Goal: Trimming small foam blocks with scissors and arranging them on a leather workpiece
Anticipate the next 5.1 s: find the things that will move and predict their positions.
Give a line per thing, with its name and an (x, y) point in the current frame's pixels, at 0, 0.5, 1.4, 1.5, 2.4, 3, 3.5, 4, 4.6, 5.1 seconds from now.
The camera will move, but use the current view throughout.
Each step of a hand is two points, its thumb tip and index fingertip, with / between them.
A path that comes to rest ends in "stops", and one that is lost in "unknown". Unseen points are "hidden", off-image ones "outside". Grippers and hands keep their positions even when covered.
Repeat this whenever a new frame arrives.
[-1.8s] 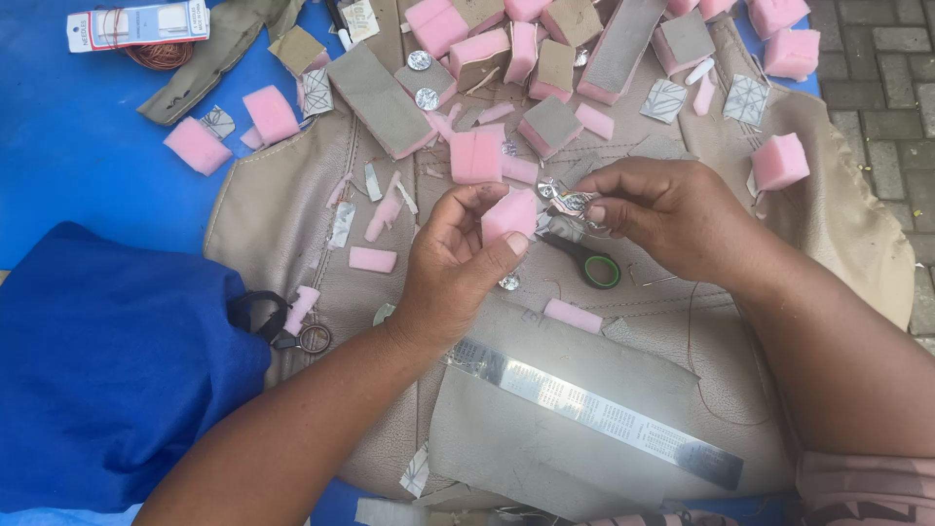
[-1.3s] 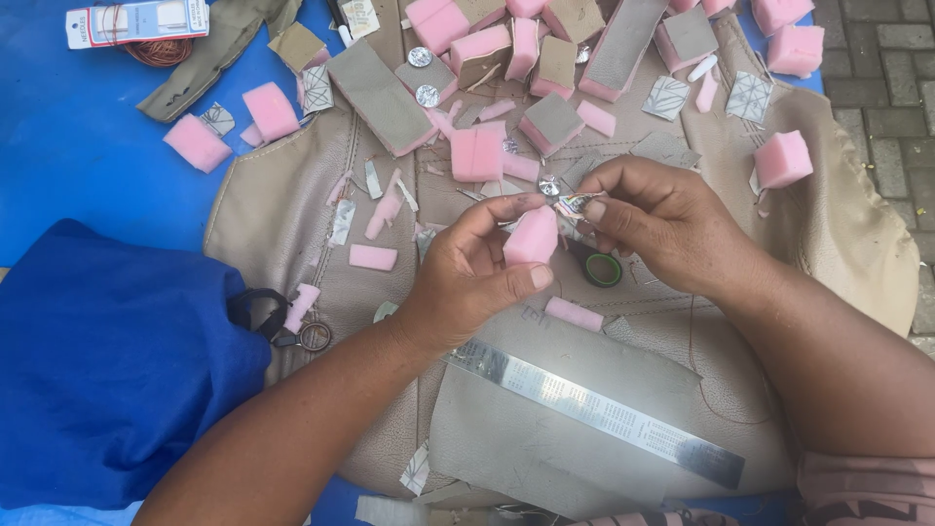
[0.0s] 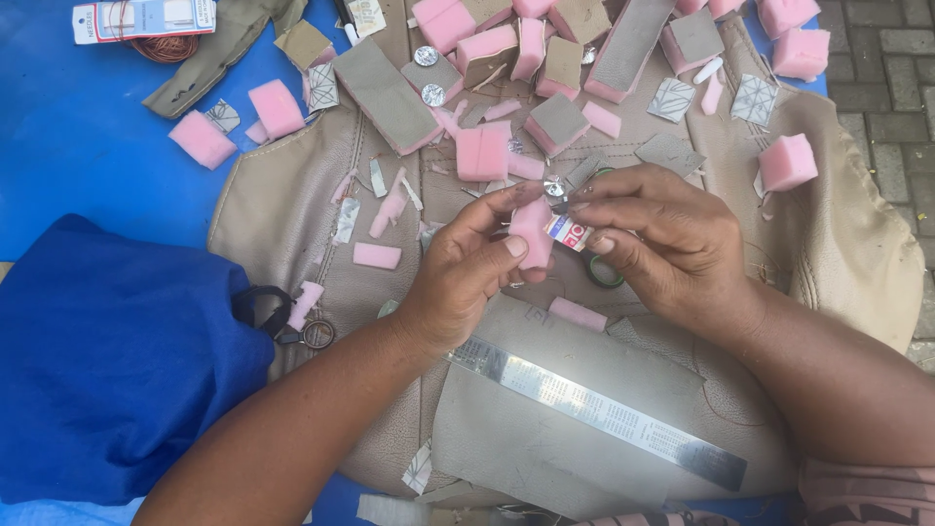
pink foam block: (530, 234) (529, 226) (530, 221) (527, 218) (552, 241) (561, 249) (551, 240) (525, 222) (487, 201) (491, 204)
small crumpled glue tube: (567, 232) (556, 233) (555, 232) (557, 235) (589, 221) (592, 234) (595, 222) (621, 225) hidden hidden
scissors with black and green handles: (579, 234) (579, 234) (579, 234) (579, 234) (579, 234) (579, 234) (579, 234) (579, 234) (591, 196) (562, 227)
left hand: (521, 242)/(537, 191) (524, 242)/(534, 184) (521, 240)/(527, 185) (516, 232)/(518, 177) (543, 262)/(551, 201) (555, 278)/(559, 208) (540, 265)/(546, 199) (508, 241)/(516, 180) (473, 210)/(473, 168) (476, 215)/(482, 168)
right hand: (592, 237)/(579, 211) (570, 261)/(581, 227) (566, 259)/(578, 229) (565, 262)/(580, 235) (598, 218)/(597, 220) (592, 226)/(595, 234) (594, 220)/(601, 216) (605, 237)/(597, 188) (537, 266)/(518, 246) (570, 221)/(567, 224)

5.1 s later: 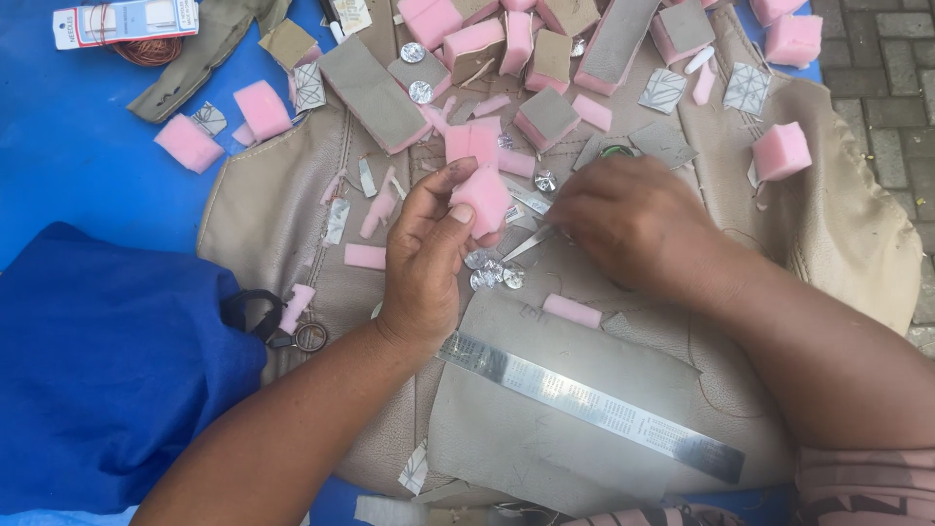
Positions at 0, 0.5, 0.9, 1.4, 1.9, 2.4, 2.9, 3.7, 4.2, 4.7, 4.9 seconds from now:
pink foam block: (481, 202) (488, 204) (494, 205) (511, 208) (525, 217) (521, 218) (521, 219) (521, 225) (535, 236) (552, 243) (551, 247)
grey leather square: (662, 143) (634, 149) (614, 153) (589, 159) (558, 216) (546, 216) (542, 226) (533, 230) hidden hidden hidden
scissors with black and green handles: (552, 224) (580, 258) stops
left hand: (465, 213)/(471, 166) (474, 209)/(480, 168) (478, 212)/(484, 173) (497, 226)/(504, 172) (521, 243)/(524, 185) (523, 243)/(524, 183) (534, 255)/(530, 186) (513, 236)/(528, 192) (524, 260)/(524, 188) (529, 255)/(539, 212) (534, 262)/(536, 225)
right hand: (562, 216)/(559, 220) (613, 164)/(600, 149) (618, 177)/(616, 169) (615, 157)/(617, 128) (583, 213)/(591, 190) (574, 220)/(588, 200) (568, 224)/(548, 201) (557, 212)/(551, 198) (551, 255)/(550, 202) (553, 273)/(557, 218) (556, 282)/(569, 223)

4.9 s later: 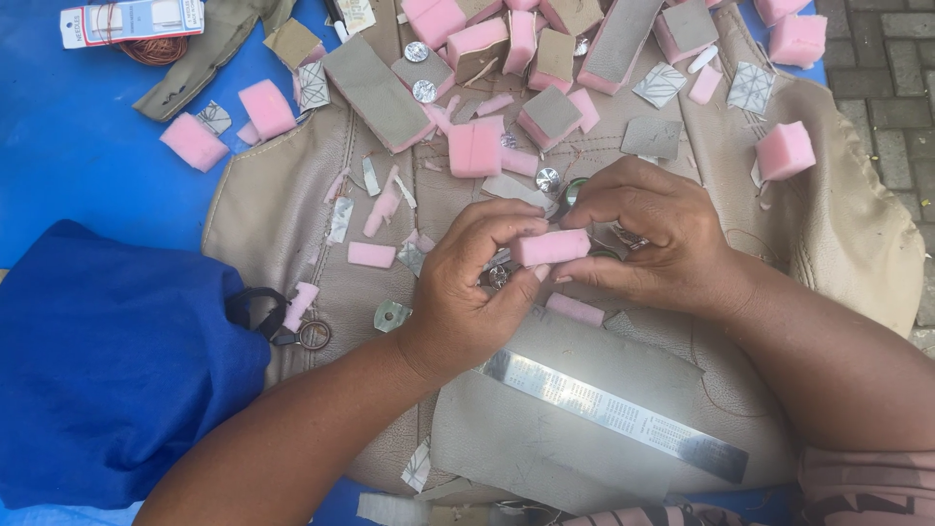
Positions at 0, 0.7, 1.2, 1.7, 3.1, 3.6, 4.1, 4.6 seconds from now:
pink foam block: (551, 247) (548, 245) (542, 228) (534, 229) (535, 233) (529, 247) (541, 228) (541, 232)
grey leather square: hidden (538, 221) (552, 242) (540, 247) (546, 247) (522, 226) (533, 237) (545, 249)
left hand: (534, 261)/(536, 224) (517, 236)/(517, 189) (536, 257)/(529, 201) (523, 262)/(525, 195) (533, 255)/(525, 196) (509, 228)/(509, 186) (535, 248)/(530, 209) (525, 246)/(519, 218)
right hand: (556, 281)/(570, 222) (560, 245)/(569, 217) (553, 253)/(545, 196) (555, 251)/(539, 194) (548, 260)/(529, 197) (540, 258)/(537, 223) (552, 248)/(550, 215) (549, 260)/(545, 221)

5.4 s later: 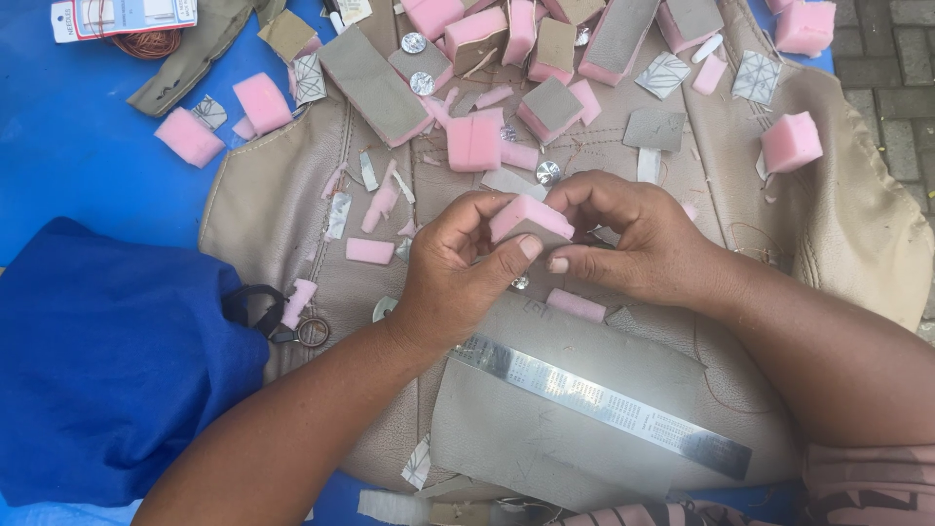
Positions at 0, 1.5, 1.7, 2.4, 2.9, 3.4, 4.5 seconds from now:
pink foam block: (530, 221) (525, 228) (524, 228) (530, 229) (525, 229) (526, 230) (529, 240)
grey leather square: (535, 237) (535, 247) (533, 249) (547, 253) (544, 255) (546, 255) (545, 264)
narrow grey leather strip: hidden (572, 208) (578, 203) (565, 223) (561, 227) stops
left hand: (533, 244)/(522, 210) (533, 247)/(535, 210) (534, 249)/(532, 209) (547, 256)/(545, 216) (542, 251)/(539, 214) (544, 254)/(541, 218) (540, 261)/(550, 233)
right hand: (552, 263)/(547, 224) (582, 210)/(581, 210) (585, 213)/(599, 206) (572, 229)/(579, 214) (562, 233)/(570, 223) (567, 231)/(574, 219) (567, 234)/(567, 204)

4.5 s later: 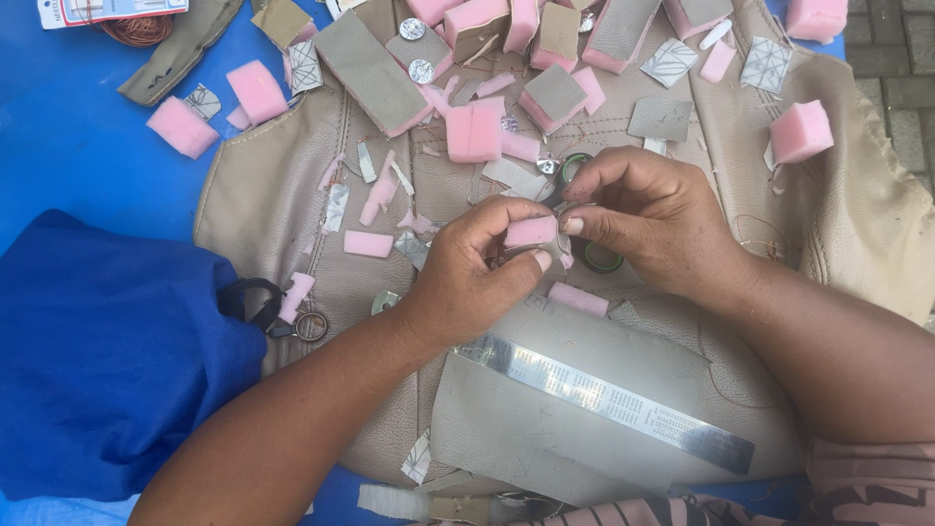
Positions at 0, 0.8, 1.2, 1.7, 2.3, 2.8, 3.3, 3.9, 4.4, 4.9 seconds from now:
right hand: (570, 226)/(571, 196) (566, 225)/(568, 192) (564, 223)/(562, 197) (566, 218)/(571, 183) (563, 218)/(564, 191) (562, 219)/(558, 195) (561, 218)/(554, 198) (558, 218)/(548, 207) stops

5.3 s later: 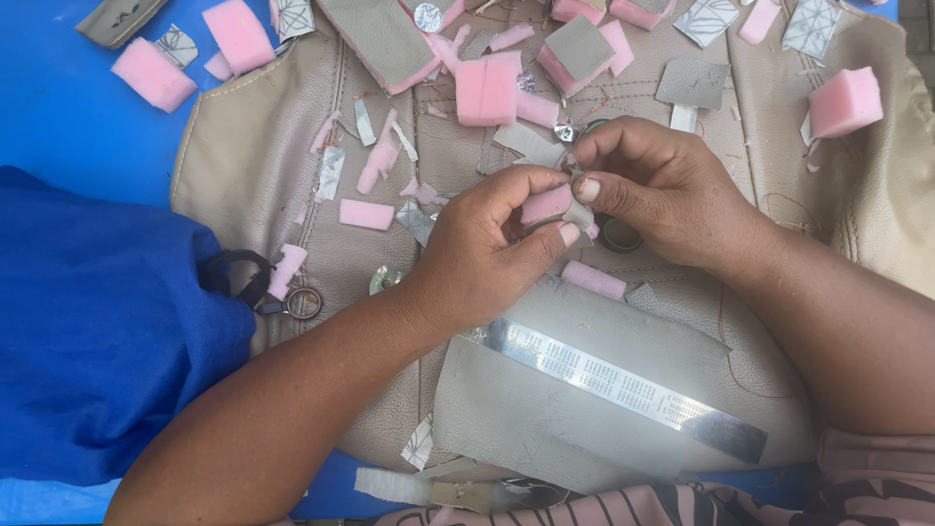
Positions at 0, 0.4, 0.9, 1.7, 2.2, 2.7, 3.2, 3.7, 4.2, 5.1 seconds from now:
narrow grey leather strip: (577, 197) (591, 169) (611, 166) (588, 187) (589, 189) (581, 200) (583, 208) (580, 202) (580, 205) (578, 219)
left hand: (573, 228)/(574, 190) (576, 228)/(572, 182) (578, 230)/(575, 187) (579, 227)/(574, 182) (560, 220)/(571, 184) (558, 237)/(569, 192) (561, 241)/(568, 200) (564, 225)/(565, 177) (561, 231)/(566, 184) (567, 224)/(597, 186)
right hand: (581, 189)/(575, 169) (587, 177)/(608, 156) (611, 171)/(633, 139) (594, 198)/(613, 162) (590, 203)/(607, 165) (588, 201)/(615, 165) (591, 196)/(589, 163) (596, 201)/(617, 179) (590, 207)/(600, 183) (588, 206)/(587, 181)

